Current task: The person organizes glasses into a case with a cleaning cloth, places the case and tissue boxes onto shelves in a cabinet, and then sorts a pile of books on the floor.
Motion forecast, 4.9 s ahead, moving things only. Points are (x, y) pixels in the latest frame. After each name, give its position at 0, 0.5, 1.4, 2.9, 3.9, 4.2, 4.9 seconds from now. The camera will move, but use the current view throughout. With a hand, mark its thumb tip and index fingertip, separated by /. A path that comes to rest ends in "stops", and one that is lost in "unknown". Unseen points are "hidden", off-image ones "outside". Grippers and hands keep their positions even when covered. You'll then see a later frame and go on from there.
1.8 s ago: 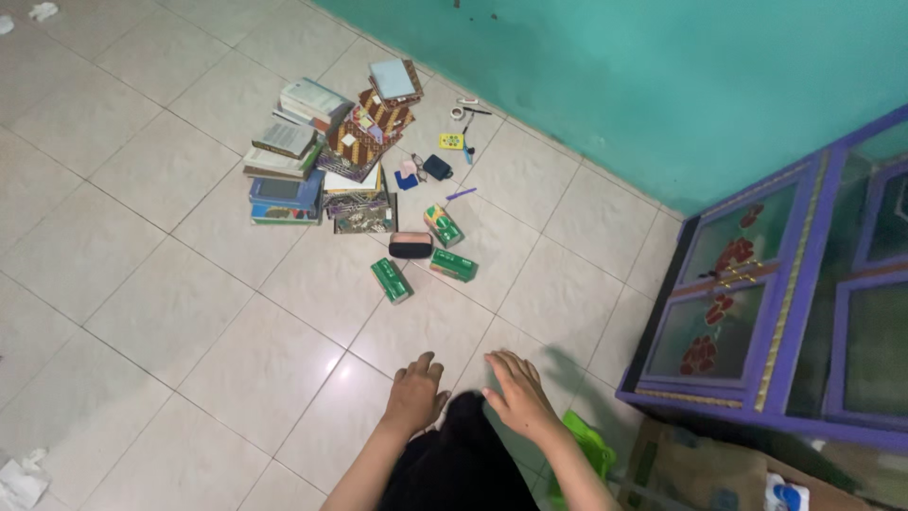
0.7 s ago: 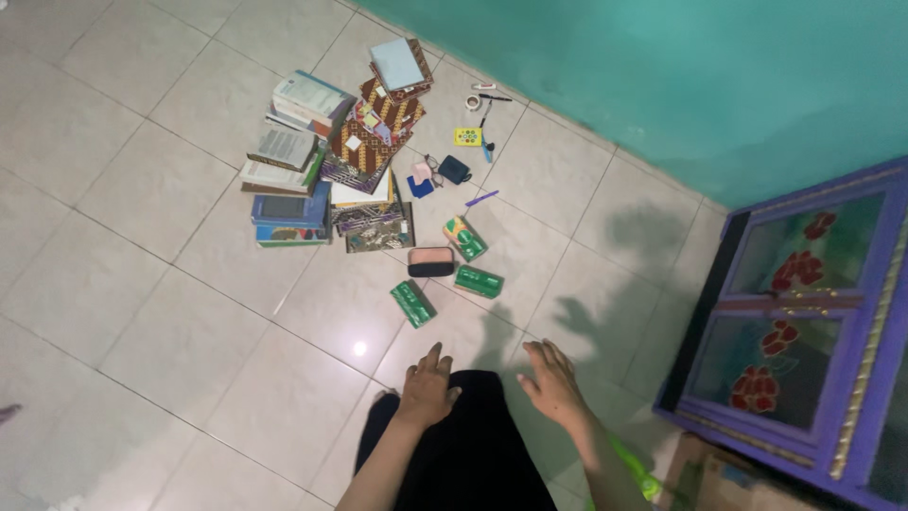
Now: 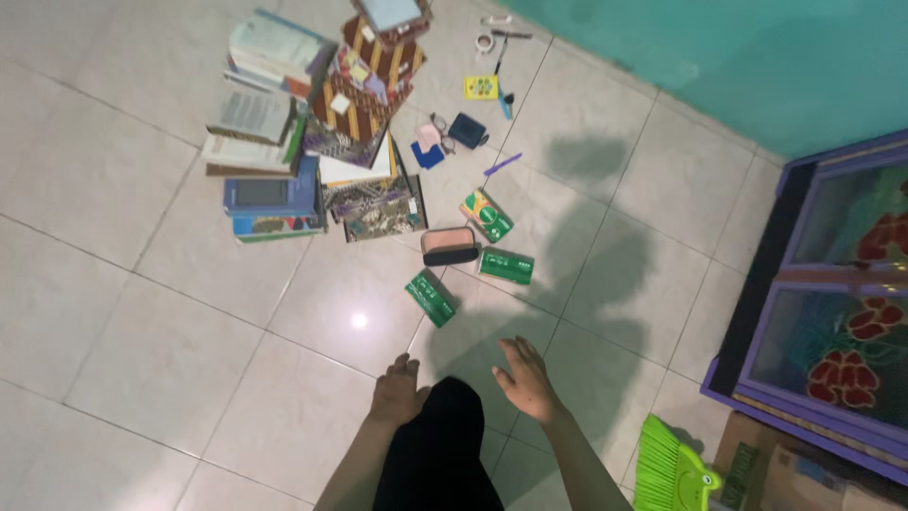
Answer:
black glasses case with pink lining: (450, 246) (450, 246) (447, 257) (419, 269) (422, 276) (415, 267) (410, 264)
green tissue pack: (431, 297) (431, 297) (354, 276) (352, 285) stops
green tissue pack with colorful print: (487, 216) (487, 216) (487, 216) (487, 216) (481, 211) (488, 219) (513, 223)
left hand: (427, 391)/(414, 361) (451, 346)/(448, 319) (391, 303)/(385, 283) (412, 275)/(401, 268) (400, 267)/(398, 258) (394, 257)/(392, 252) (380, 249)/(378, 245)
right hand: (496, 367)/(502, 340) (489, 319)/(492, 295) (451, 274)/(444, 259) (438, 268)/(440, 252) (473, 228)/(479, 202) (503, 217)/(505, 203) (505, 205)/(507, 193)

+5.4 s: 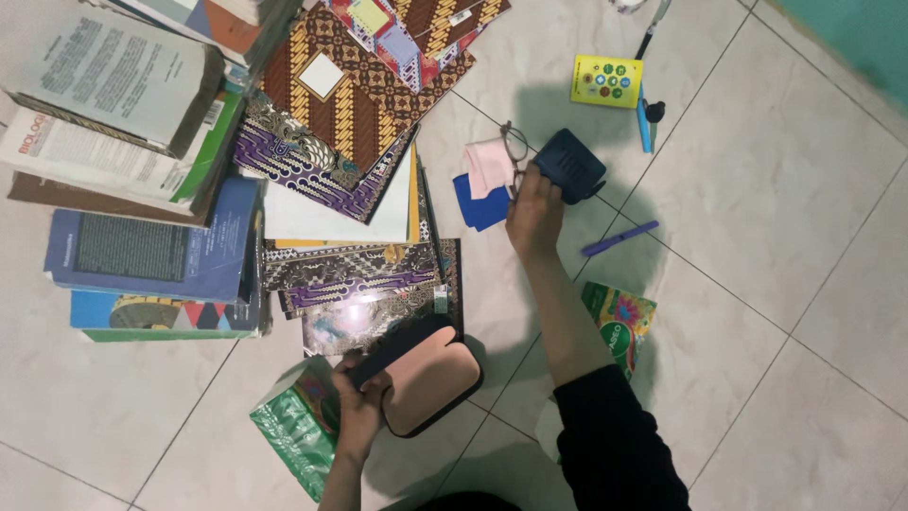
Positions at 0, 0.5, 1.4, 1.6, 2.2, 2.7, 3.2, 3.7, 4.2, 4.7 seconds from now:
round-framed glasses: (516, 162) (533, 202) (495, 381) (481, 400) outside outside outside outside outside outside
pink cleaning cloth: (488, 166) (503, 199) (488, 355) (472, 371) (431, 429) outside outside outside outside outside
left hand: (379, 383)/(357, 364) (390, 389)/(338, 370) (486, 401)/(496, 394) (460, 427)/(473, 415) outside outside outside outside outside outside
right hand: (510, 205)/(529, 166) (539, 242)/(545, 236) (497, 447)/(504, 441) (526, 411)/(531, 394) (473, 439)/(465, 439) outside outside outside outside unknown

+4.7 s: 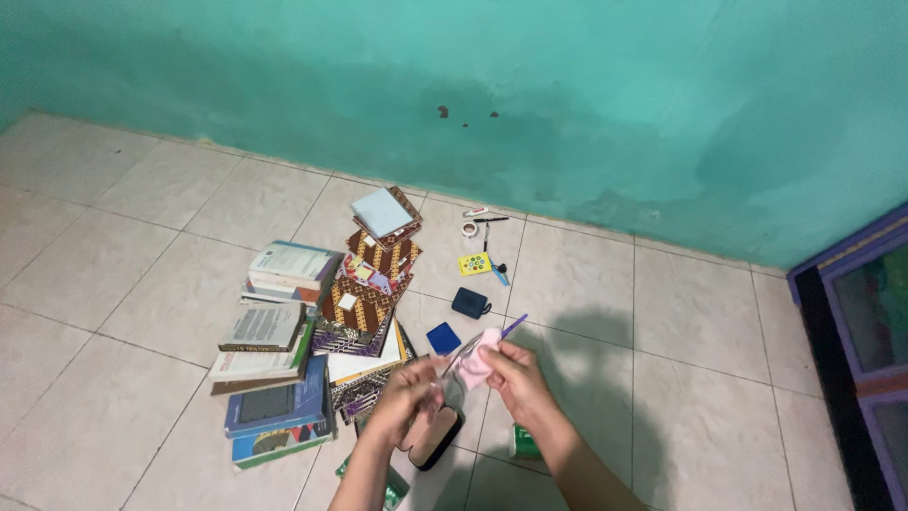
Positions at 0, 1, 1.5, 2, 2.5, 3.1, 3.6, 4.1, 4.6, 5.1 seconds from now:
round-framed glasses: (457, 368) (438, 349) (417, 352) (438, 372) (416, 346) (418, 350) (420, 351) (417, 351) (423, 350) (412, 359)
pink cleaning cloth: (478, 358) (476, 350) (452, 329) (426, 382) (478, 307) (440, 351) (438, 343) (444, 355) (475, 332) (432, 335)
left hand: (438, 377)/(450, 368) (387, 360)/(403, 361) (379, 360)/(398, 360) (393, 367)/(407, 368) (367, 358)/(382, 353) (372, 362)/(386, 363) (375, 362)/(392, 366) stops
right hand: (482, 352)/(478, 353) (487, 342)/(480, 359) (461, 348)/(458, 337) (447, 367)/(444, 361) (488, 326)/(475, 323) (466, 321)/(438, 333) (463, 325)/(439, 322) (461, 328)/(440, 336) (483, 330)/(472, 331) (442, 363)/(427, 339)

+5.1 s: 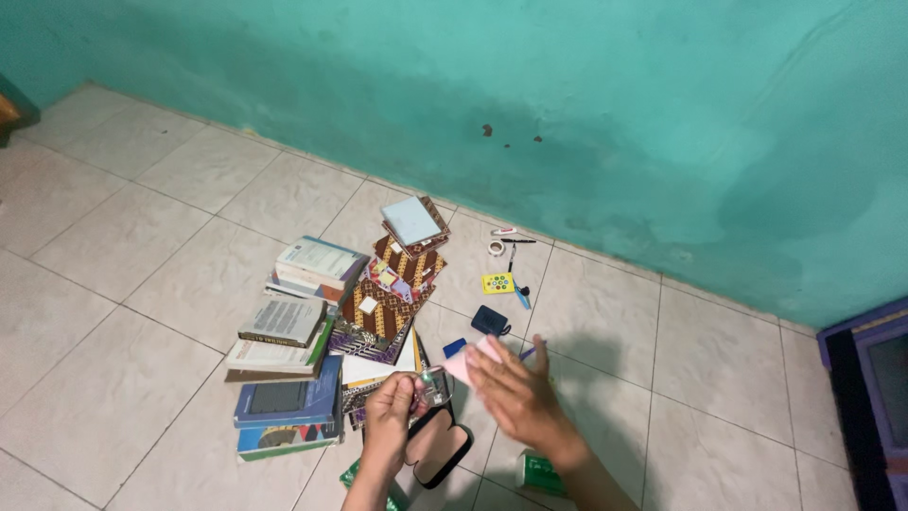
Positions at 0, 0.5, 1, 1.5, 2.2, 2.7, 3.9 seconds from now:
pink cleaning cloth: (472, 361) (476, 364) (481, 362) (483, 355) (514, 346) (488, 386) (489, 403)
left hand: (408, 378)/(423, 391) (417, 386)/(434, 398) (426, 388)/(441, 403) (423, 387)/(438, 402) (403, 383)/(417, 390) (420, 392)/(425, 395) (416, 391)/(418, 393)
right hand: (480, 391)/(467, 365) (490, 370)/(481, 358) (494, 365)/(483, 357) (503, 361)/(496, 350) (539, 353)/(539, 340) (519, 371)/(486, 357) (513, 366)/(495, 379)

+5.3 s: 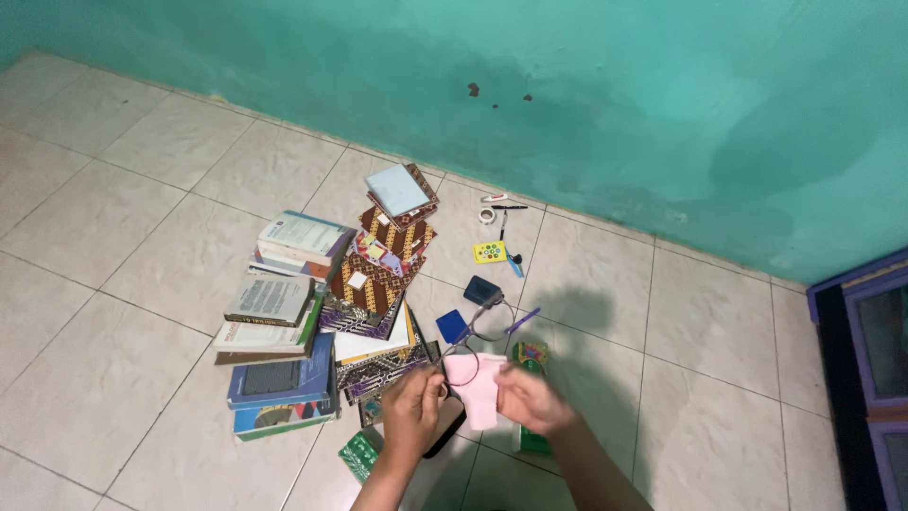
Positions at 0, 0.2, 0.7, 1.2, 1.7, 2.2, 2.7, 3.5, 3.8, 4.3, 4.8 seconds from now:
round-framed glasses: (477, 343) (483, 350) (496, 343) (495, 350) (500, 344) (472, 353) (480, 364) (468, 380) (453, 374) (452, 378) (450, 386)
pink cleaning cloth: (477, 386) (476, 386) (485, 379) (481, 388) (492, 374) (509, 343) (489, 338) (491, 392) (496, 378) (474, 386) (480, 393)
left hand: (440, 375)/(439, 374) (448, 377)/(447, 377) (465, 385)/(461, 384) (455, 388)/(455, 385) (459, 385)/(458, 379) (427, 378)/(431, 377) (436, 390)/(440, 388) (425, 391)/(434, 388) (408, 386)/(417, 383) (417, 394)/(423, 391) (423, 398)/(426, 393)
right hand: (495, 374)/(484, 374) (485, 392)/(470, 387) (478, 382)/(475, 374) (471, 392)/(472, 393) (490, 363)/(480, 360) (515, 342)/(514, 313) (493, 329)/(492, 320) (498, 377)/(485, 362) (493, 377)/(484, 364) (474, 377)/(465, 366) (482, 378)/(473, 379)

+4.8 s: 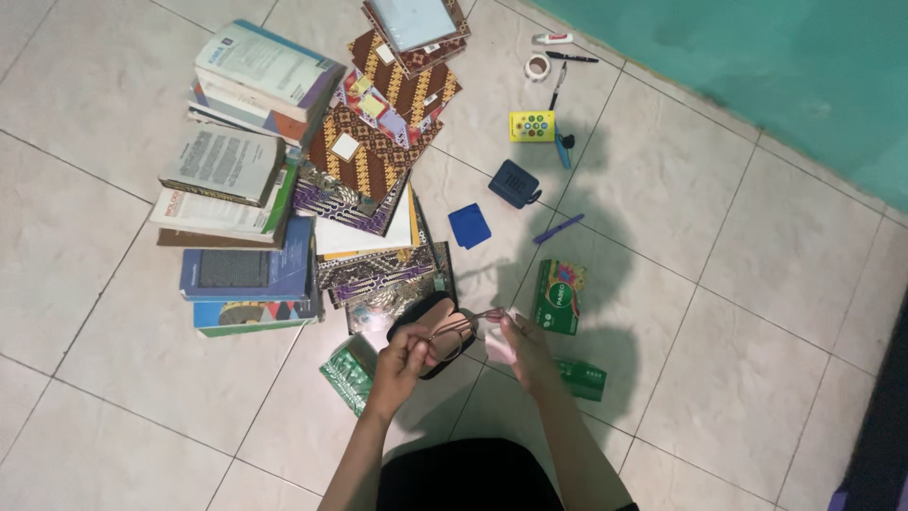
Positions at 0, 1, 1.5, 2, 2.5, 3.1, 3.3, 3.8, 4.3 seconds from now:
black glasses case with pink lining: (437, 334) (448, 283) (471, 328) (474, 353) (427, 363) (373, 350) (392, 321) (439, 282) (447, 267)
round-framed glasses: (461, 329) (507, 417) (520, 427) (517, 433) (447, 426) (387, 370) (411, 333) (454, 293) (445, 301)
pink cleaning cloth: (499, 341) (558, 440) (594, 463) (574, 464) (548, 440) (568, 317) (555, 292) (553, 291) (503, 305)
left hand: (424, 346)/(428, 338) (407, 308)/(399, 292) (410, 381)/(406, 351) (431, 415)/(420, 388) (353, 434)/(340, 406) (301, 397)/(286, 374) (332, 358)/(321, 334) (383, 294)/(371, 270) (401, 278)/(390, 254)
right hand: (505, 323)/(491, 319) (586, 400)/(558, 391) (615, 420)/(590, 407) (580, 422)/(577, 400) (563, 399)/(549, 383) (589, 304)/(593, 292) (587, 283)/(581, 266) (546, 278)/(558, 276) (538, 273)/(519, 238)

